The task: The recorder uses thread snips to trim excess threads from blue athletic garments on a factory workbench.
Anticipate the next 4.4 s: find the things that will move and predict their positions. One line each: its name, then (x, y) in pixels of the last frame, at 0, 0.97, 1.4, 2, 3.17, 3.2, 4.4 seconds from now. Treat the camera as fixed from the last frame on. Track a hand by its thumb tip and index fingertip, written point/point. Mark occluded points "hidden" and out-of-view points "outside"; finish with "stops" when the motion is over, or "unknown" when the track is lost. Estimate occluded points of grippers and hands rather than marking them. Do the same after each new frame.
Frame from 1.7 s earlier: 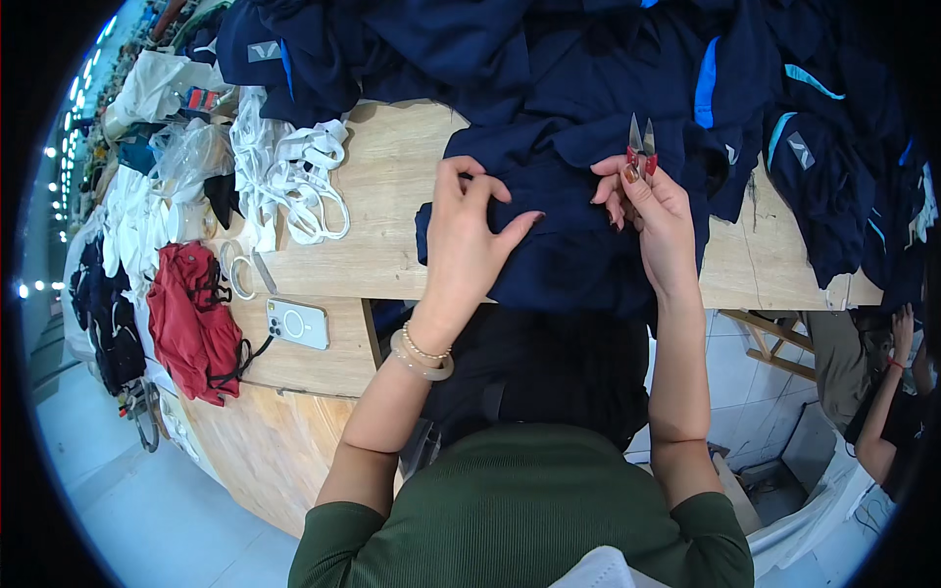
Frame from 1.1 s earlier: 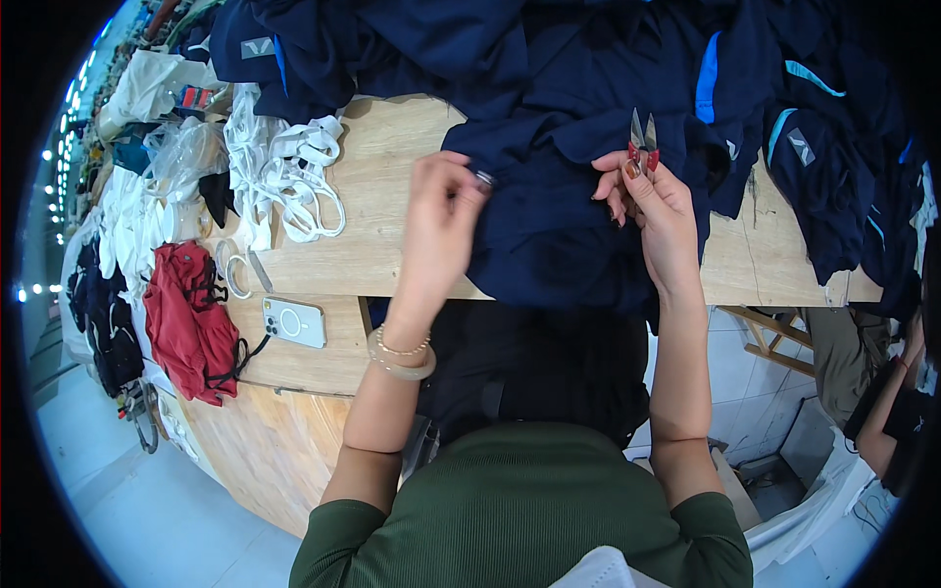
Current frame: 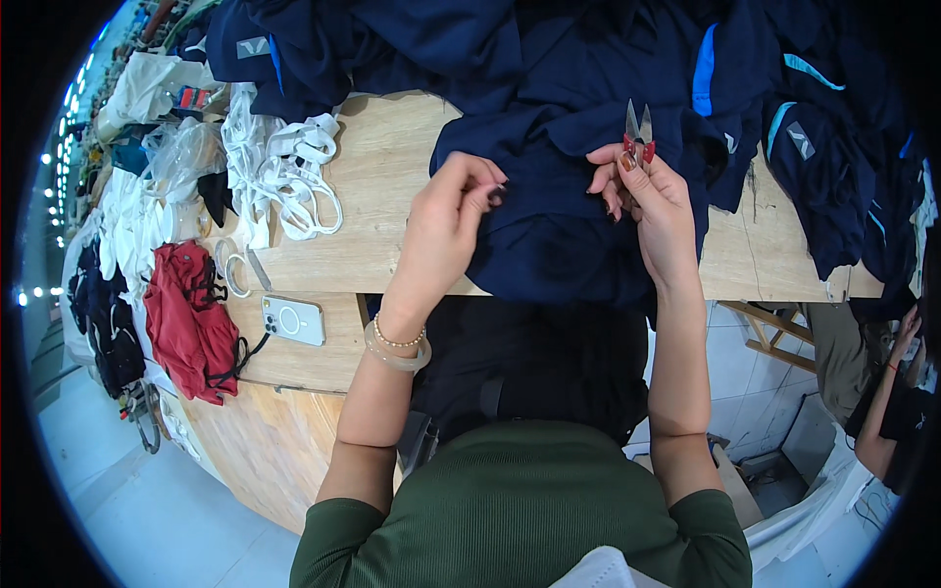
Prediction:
red-handled thread snips: (638, 141) (633, 168) (621, 175) (575, 200) (564, 209) (564, 209) (555, 208)
left hand: (496, 193)/(493, 189) (439, 149)/(442, 143) (500, 211)/(501, 196) (505, 194)/(503, 187) (512, 194)/(505, 189) (512, 194)/(505, 190) (509, 188)/(506, 168)
right hand: (624, 155)/(593, 157) (627, 179)/(620, 152) (618, 186)/(612, 163) (571, 208)/(580, 195) (565, 215)/(573, 203) (564, 215)/(572, 203) (552, 218)/(560, 203)

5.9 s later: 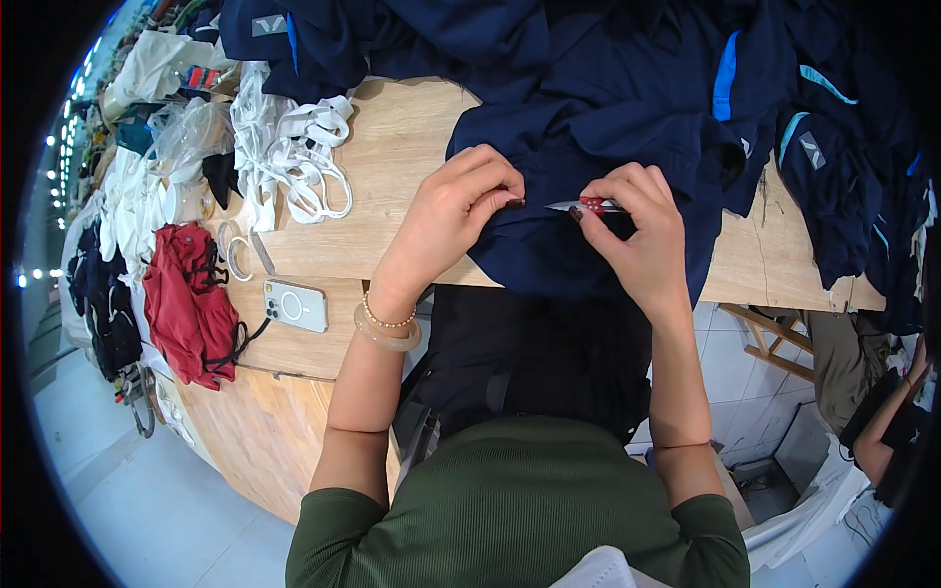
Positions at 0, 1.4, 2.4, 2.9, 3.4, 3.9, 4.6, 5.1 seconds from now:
red-handled thread snips: (590, 206) (593, 196) (577, 193) (579, 189) (569, 192) (562, 192) (593, 153) (568, 247)
left hand: (511, 199)/(511, 192) (518, 189)/(515, 179) (524, 169)/(513, 139) (526, 166)/(513, 140) (521, 169)/(510, 138) (521, 168)/(510, 140) (505, 250)/(523, 250) (508, 206)/(523, 218)
right hand: (588, 211)/(597, 196) (589, 204)/(599, 190) (571, 202)/(582, 186) (575, 200)/(583, 185) (565, 200)/(575, 187) (560, 201)/(569, 185) (586, 171)/(592, 152) (563, 220)/(549, 199)

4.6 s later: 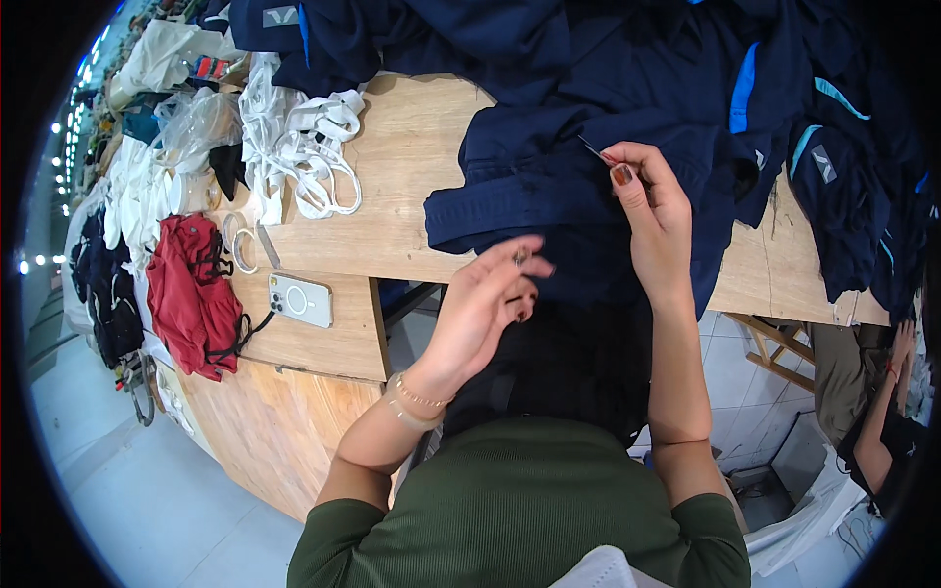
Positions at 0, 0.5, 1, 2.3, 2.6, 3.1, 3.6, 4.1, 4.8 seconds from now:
red-handled thread snips: (607, 159) (579, 253) (619, 186) (605, 183) (610, 183) (600, 191) (622, 180) (608, 189) (600, 184)
left hand: (516, 253)/(533, 253) (520, 210)/(536, 222) (506, 192)/(529, 199) (505, 195)/(527, 194) (510, 196)/(526, 192) (516, 195)/(522, 201) (507, 198)/(520, 214) (508, 202)/(528, 218) (502, 208)/(516, 218)
right hand: (599, 177)/(606, 158) (575, 226)/(563, 204) (605, 195)/(627, 174) (594, 197)/(616, 169) (595, 198)/(617, 170) (585, 208)/(609, 177) (602, 197)/(624, 168) (591, 204)/(610, 178) (592, 202)/(604, 167)

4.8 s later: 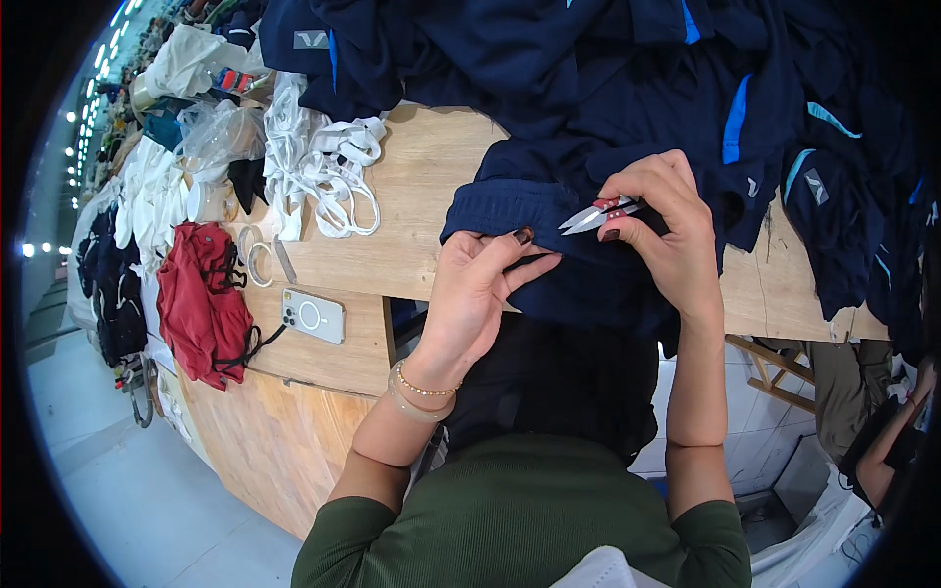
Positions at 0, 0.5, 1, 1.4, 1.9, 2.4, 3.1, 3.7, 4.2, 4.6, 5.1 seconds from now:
red-handled thread snips: (604, 213) (594, 215) (622, 253) (686, 196) (689, 181) (612, 230) (648, 205) (630, 213) (629, 216) (630, 211) (632, 203)
left hand: (515, 234)/(528, 244) (515, 237)/(514, 253) (516, 234)/(530, 235) (517, 236)/(531, 240) (524, 239)/(513, 261) (523, 238)/(539, 232) (509, 221)/(513, 234) (529, 207)/(529, 191) (542, 221)/(540, 192) (504, 189)/(510, 191) (464, 197)/(459, 185)
right hand: (597, 230)/(607, 198) (588, 231)/(596, 201) (589, 246)/(580, 220) (635, 183)/(628, 188) (657, 169)/(655, 178) (606, 246)/(624, 210) (615, 203)/(615, 195) (607, 210)/(611, 208) (611, 214)/(615, 210) (609, 210)/(614, 205) (637, 200)/(622, 198)

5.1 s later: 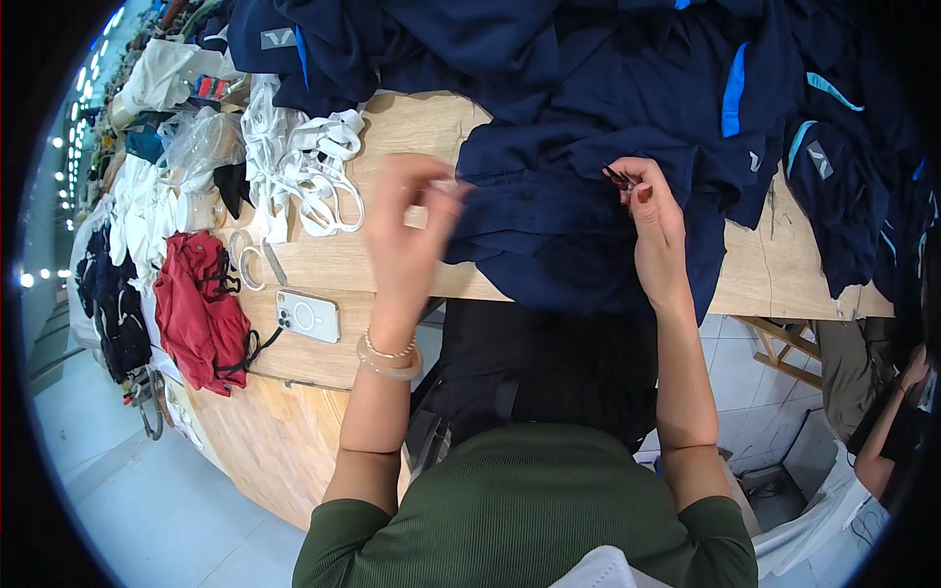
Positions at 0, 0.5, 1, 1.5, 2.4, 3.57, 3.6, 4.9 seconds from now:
red-handled thread snips: (625, 182) (621, 181) (620, 181) (621, 182) (587, 201) (571, 197) (575, 198) (584, 187)
left hand: (444, 187)/(437, 174) (503, 181)/(503, 174) (511, 175)/(503, 169) (517, 183)/(506, 169) (506, 183)/(504, 182) (513, 174)/(509, 175) (514, 172)/(509, 174) (512, 148)/(513, 152)
right hand: (630, 179)/(613, 177) (628, 177)/(611, 178) (624, 176)/(608, 178) (630, 176)/(606, 176) (579, 212)/(599, 198) (568, 208)/(588, 199) (571, 208)/(590, 199) (577, 199)/(596, 188)

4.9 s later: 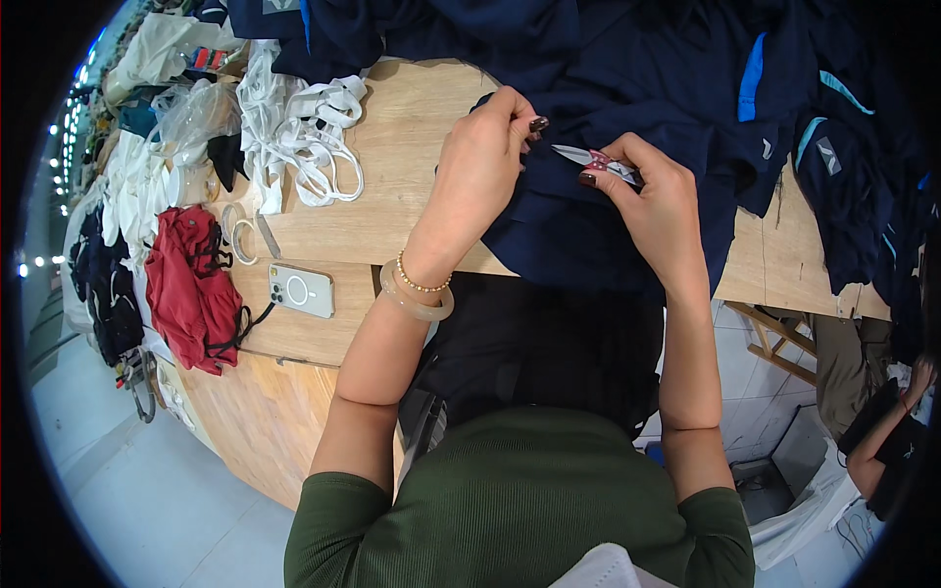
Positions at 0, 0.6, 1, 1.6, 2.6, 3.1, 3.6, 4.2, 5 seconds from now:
red-handled thread snips: (597, 162) (603, 167) (590, 162) (582, 159) (624, 149) (570, 183) (652, 164) (668, 181) (674, 160)
left hand: (524, 118)/(524, 123) (529, 133)/(528, 132) (531, 129)/(529, 126) (529, 128)/(528, 125) (487, 190)/(506, 203) (527, 191)/(536, 198) (516, 176)/(536, 176) (520, 170)/(534, 175) (523, 177)/(543, 174)
right hand: (589, 173)/(609, 164) (595, 176)/(612, 165) (589, 172)/(603, 161) (575, 166)/(594, 162) (614, 155)/(627, 152) (560, 185)/(567, 147) (618, 162)/(618, 138) (648, 191)/(672, 172) (646, 170)/(662, 147)

